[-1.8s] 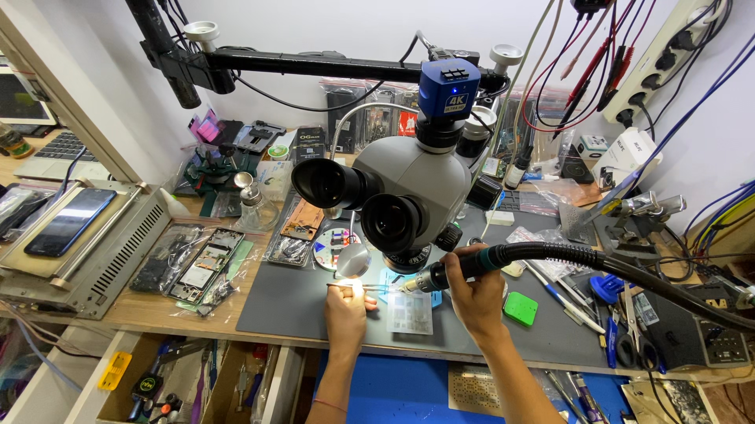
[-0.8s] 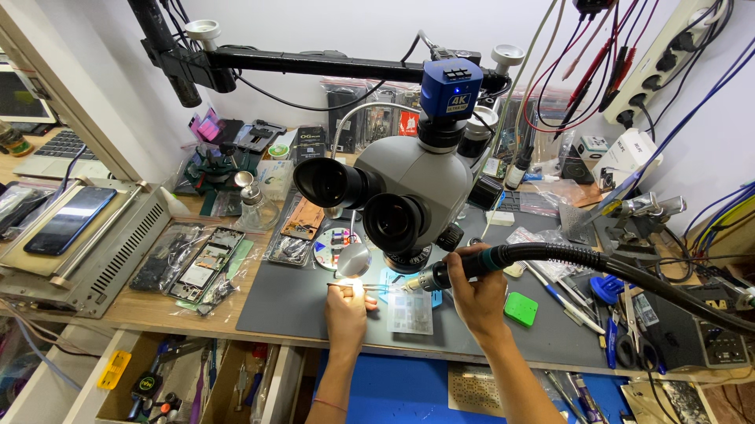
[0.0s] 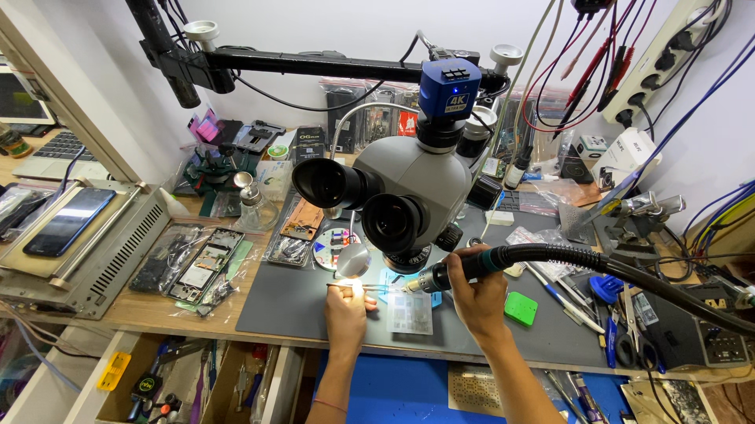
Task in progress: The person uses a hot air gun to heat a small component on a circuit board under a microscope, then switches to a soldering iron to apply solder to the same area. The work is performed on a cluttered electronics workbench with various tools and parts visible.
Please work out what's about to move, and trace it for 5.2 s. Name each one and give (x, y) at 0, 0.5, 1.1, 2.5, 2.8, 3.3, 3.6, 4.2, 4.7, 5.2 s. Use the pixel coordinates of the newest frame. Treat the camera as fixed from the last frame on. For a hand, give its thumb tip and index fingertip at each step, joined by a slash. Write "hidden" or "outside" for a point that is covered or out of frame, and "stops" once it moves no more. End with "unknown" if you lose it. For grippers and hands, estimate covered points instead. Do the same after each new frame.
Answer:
left hand: (357, 287)/(359, 289) (358, 286)/(359, 291) (359, 286)/(361, 292) (359, 286)/(363, 294) (359, 287)/(360, 293) (359, 288)/(363, 294) (358, 286)/(361, 295) (358, 286)/(372, 305) (359, 286)/(362, 290) (361, 288)/(363, 290)

